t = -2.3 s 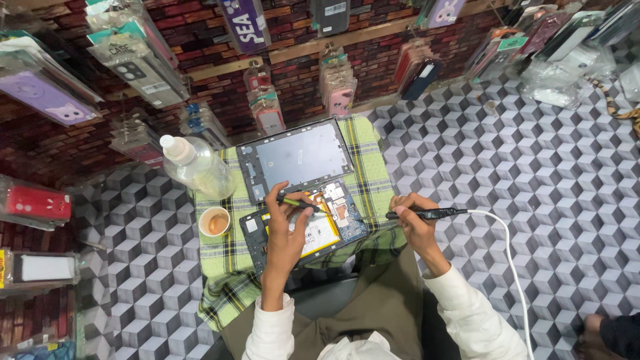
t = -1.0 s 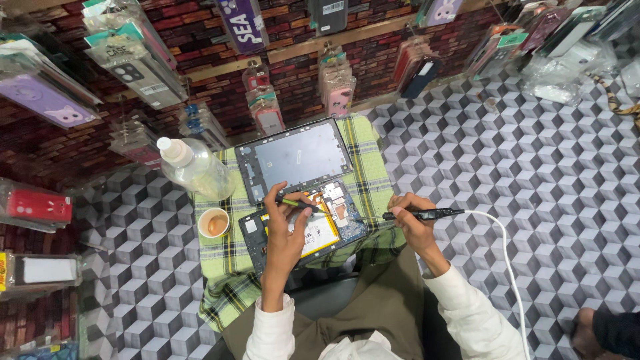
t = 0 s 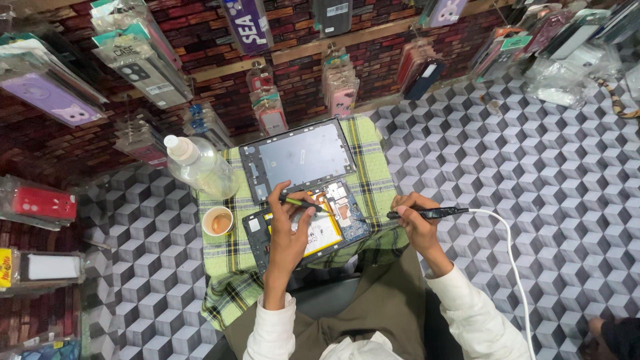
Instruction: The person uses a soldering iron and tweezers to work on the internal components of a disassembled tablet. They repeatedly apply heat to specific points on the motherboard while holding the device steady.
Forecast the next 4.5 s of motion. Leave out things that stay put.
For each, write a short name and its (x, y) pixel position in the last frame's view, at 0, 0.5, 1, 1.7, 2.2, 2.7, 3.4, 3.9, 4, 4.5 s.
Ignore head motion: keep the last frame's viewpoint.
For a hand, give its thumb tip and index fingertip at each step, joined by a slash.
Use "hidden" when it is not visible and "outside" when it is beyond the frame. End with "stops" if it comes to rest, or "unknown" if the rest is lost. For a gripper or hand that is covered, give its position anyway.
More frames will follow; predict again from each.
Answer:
right hand: (403, 210)/(407, 218) (403, 209)/(408, 218) (404, 209)/(409, 218) (403, 209)/(408, 218) (404, 210)/(409, 219) (400, 212)/(402, 220) (394, 216)/(394, 221) stops

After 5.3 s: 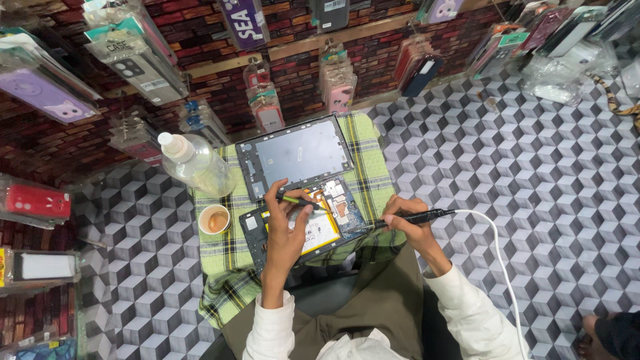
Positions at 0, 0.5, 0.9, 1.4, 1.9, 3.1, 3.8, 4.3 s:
black soldering iron with white cord: (416, 217) (418, 216) (419, 215) (425, 213) (428, 212) (433, 209) (434, 208) (429, 210)
right hand: (389, 220)/(386, 222) (390, 219)/(388, 224) (394, 220)/(390, 223) (399, 217)/(398, 222) (401, 215)/(400, 220) (408, 209)/(407, 215) stops

